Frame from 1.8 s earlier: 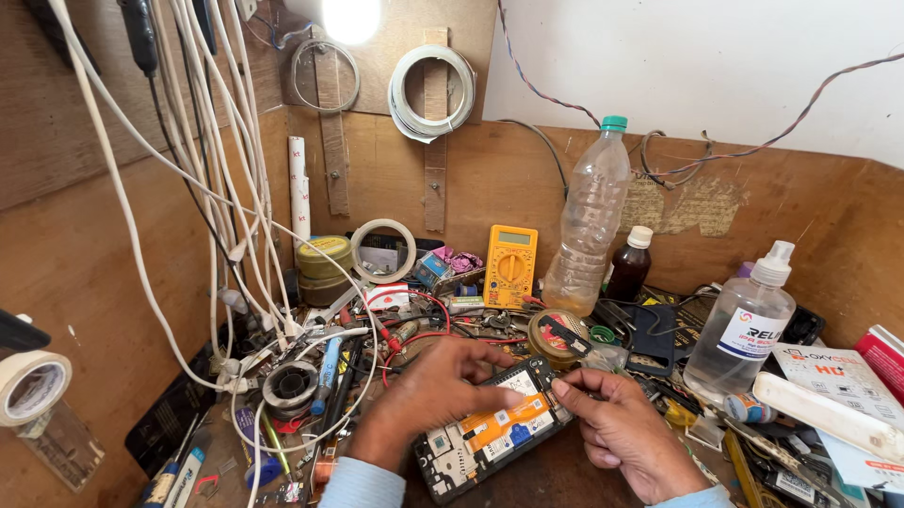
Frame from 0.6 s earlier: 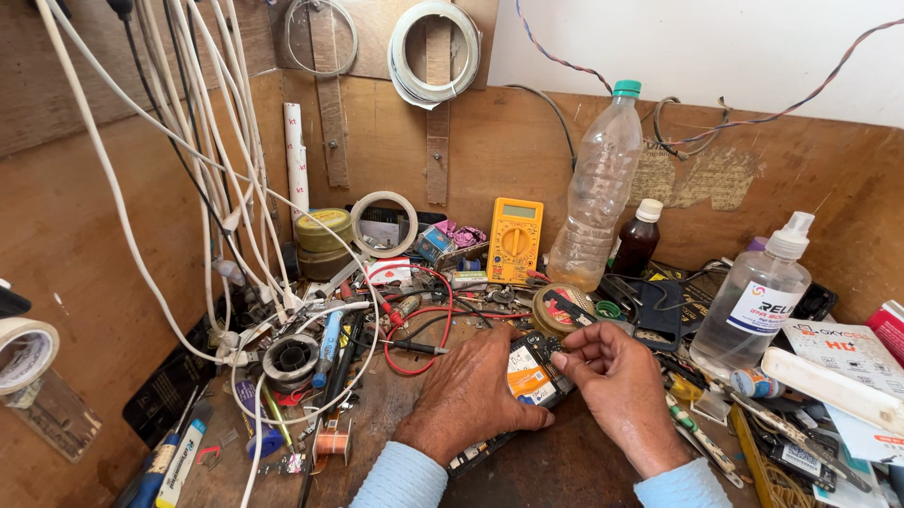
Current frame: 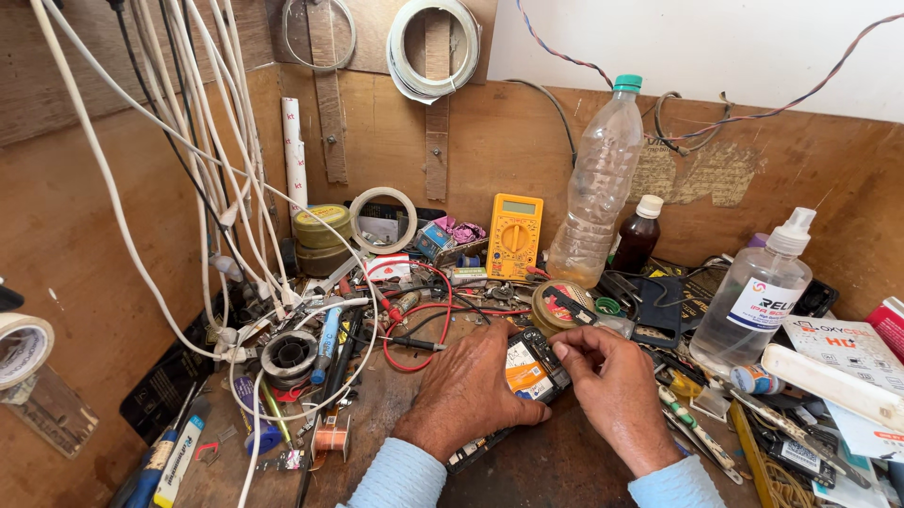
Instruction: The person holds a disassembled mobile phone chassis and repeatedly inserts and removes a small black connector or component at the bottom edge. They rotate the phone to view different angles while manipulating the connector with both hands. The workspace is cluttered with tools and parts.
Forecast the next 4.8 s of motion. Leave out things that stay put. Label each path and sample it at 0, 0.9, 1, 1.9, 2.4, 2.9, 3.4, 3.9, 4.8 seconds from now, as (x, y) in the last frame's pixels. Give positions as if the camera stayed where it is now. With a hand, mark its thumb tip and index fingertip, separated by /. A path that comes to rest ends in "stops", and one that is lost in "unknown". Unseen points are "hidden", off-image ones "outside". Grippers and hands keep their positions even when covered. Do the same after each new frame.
left hand: (541, 421)/(507, 348) (541, 411)/(507, 337) (542, 412)/(506, 339) (542, 405)/(509, 327) (541, 407)/(508, 327) (542, 405)/(503, 330) (545, 407)/(506, 331) (545, 403)/(504, 332) (551, 406)/(510, 324)

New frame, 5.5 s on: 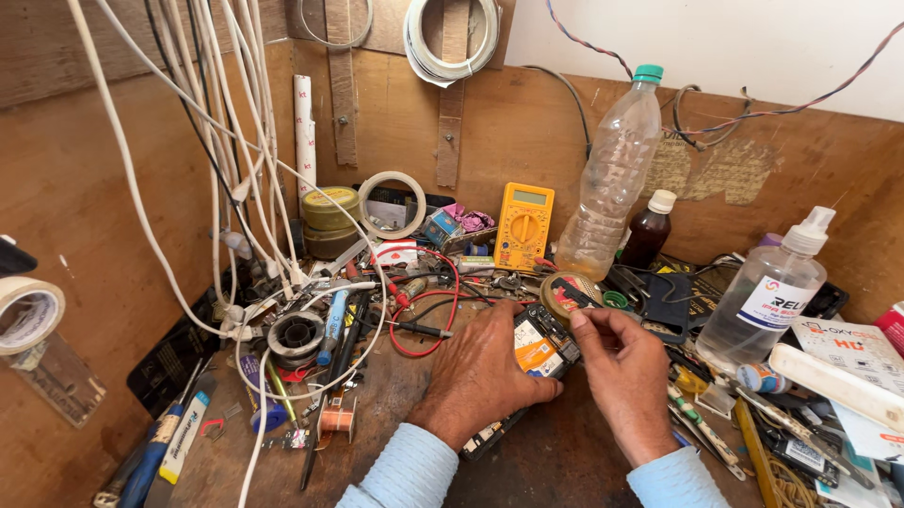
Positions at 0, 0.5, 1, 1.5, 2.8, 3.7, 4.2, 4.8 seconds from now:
opened phone chassis with orange flex cable: (521, 371) (526, 375) (526, 374) (529, 374) (515, 397) (522, 412) stops
small black phone component: (562, 313) (550, 316) (553, 314) (554, 314) (550, 319) (541, 333) (540, 322) (545, 331)
left hand: (552, 392)/(516, 312) (560, 394)/(526, 310) (562, 395)/(525, 305) (567, 391)/(525, 305) (524, 309)/(532, 308) (530, 319)/(530, 322) (512, 296)/(535, 318) (541, 318)/(542, 321)
right hand: (576, 316)/(577, 316) (558, 328)/(560, 322) (571, 320)/(565, 318) (567, 323)/(560, 331) (573, 326)/(558, 324) (555, 329)/(545, 332) (564, 319)/(550, 324) (558, 330)/(552, 327)

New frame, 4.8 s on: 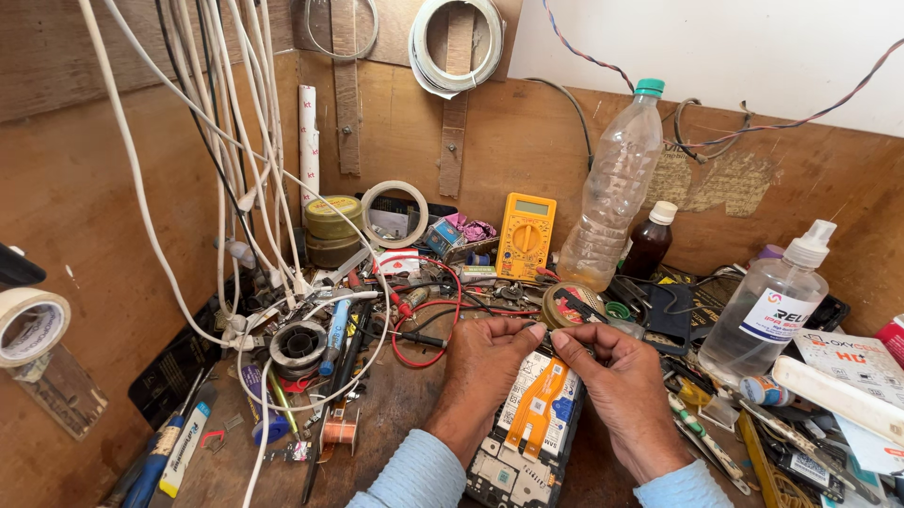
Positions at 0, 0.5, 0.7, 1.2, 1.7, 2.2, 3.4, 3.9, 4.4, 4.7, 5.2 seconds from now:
left hand: (542, 328)/(543, 331) (519, 310)/(538, 335) (520, 315)/(538, 332) (525, 323)/(545, 329) stops
right hand: (560, 340)/(554, 338) (577, 330)/(570, 322) (564, 343)/(564, 334) (565, 343)/(567, 330) (576, 328)/(585, 328) (580, 333)/(580, 324) (565, 342)/(571, 325) (564, 345)/(570, 329) stops

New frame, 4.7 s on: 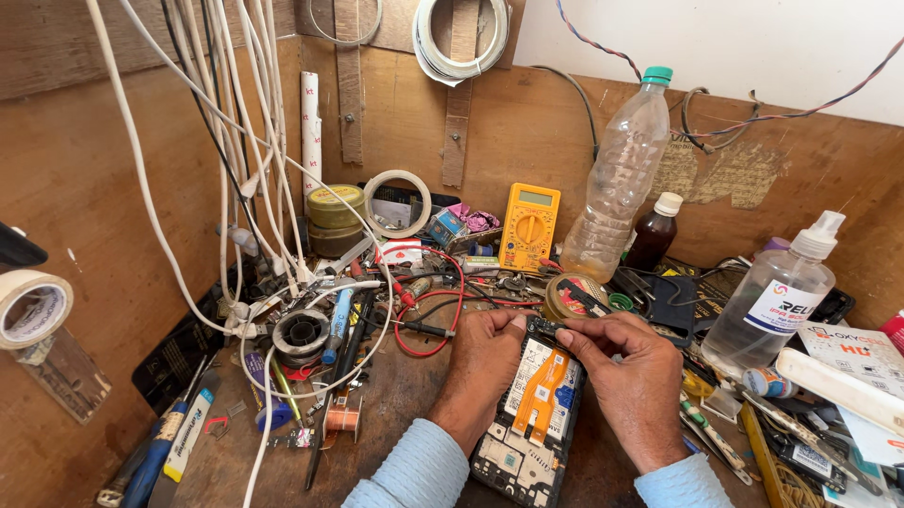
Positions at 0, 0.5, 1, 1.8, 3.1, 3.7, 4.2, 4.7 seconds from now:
left hand: (527, 316)/(542, 321) (528, 315)/(541, 324) (531, 315)/(540, 321) (541, 325)/(534, 324) (549, 327)/(542, 323) (547, 324)/(542, 321) (547, 322)/(541, 333) (548, 310)/(539, 320)
right hand: (564, 335)/(572, 320) (562, 338)/(569, 325) (560, 340)/(567, 326) (554, 347)/(563, 332) (564, 332)/(560, 339) (568, 331)/(556, 340) (558, 334)/(552, 346) (581, 321)/(574, 333)

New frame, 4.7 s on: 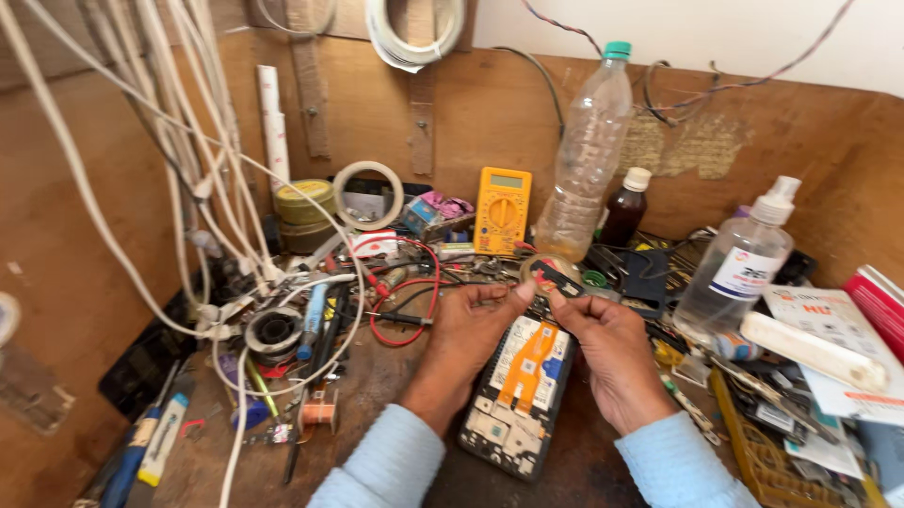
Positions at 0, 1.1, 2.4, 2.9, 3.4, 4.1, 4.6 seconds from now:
opened phone chassis with orange flex cable: (518, 388) (520, 402) (517, 404) (528, 406) (525, 398) (531, 386) (519, 375)
small black phone component: (538, 305) (530, 322) (528, 318) (528, 322) (531, 313) (546, 308) (534, 300)
left hand: (525, 291)/(519, 301) (528, 306)/(525, 310) (517, 306)/(518, 313) (520, 306)/(531, 313) (515, 296)/(530, 296) (580, 367)/(531, 307) (548, 354)/(529, 294)
right hand: (560, 300)/(554, 312) (538, 315)/(536, 319) (543, 310)/(534, 317) (539, 317)/(536, 322) (552, 299)/(538, 309) (565, 303)/(557, 308) (548, 308)/(559, 300)

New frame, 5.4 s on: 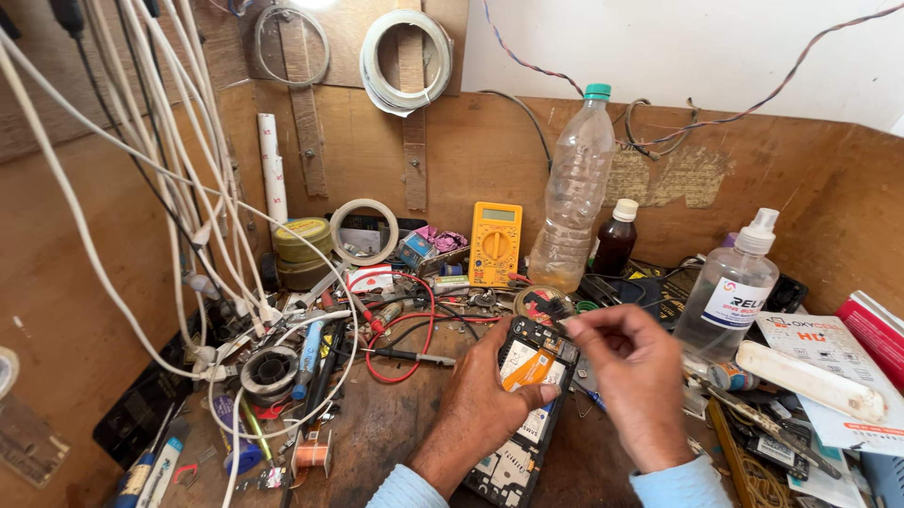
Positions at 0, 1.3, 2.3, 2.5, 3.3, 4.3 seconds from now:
small black phone component: (559, 310) (539, 323) (538, 323) (538, 323) (556, 289) (552, 313)
left hand: (552, 392)/(514, 321) (550, 389)/(518, 307) (550, 388)/(517, 306) (549, 389)/(519, 307) (536, 361)/(517, 324) (512, 354)/(507, 317)
right hand: (571, 325)/(579, 324) (559, 331)/(562, 323) (557, 331)/(562, 328) (556, 333)/(560, 326) (566, 300)/(568, 304) (571, 321)/(566, 313)

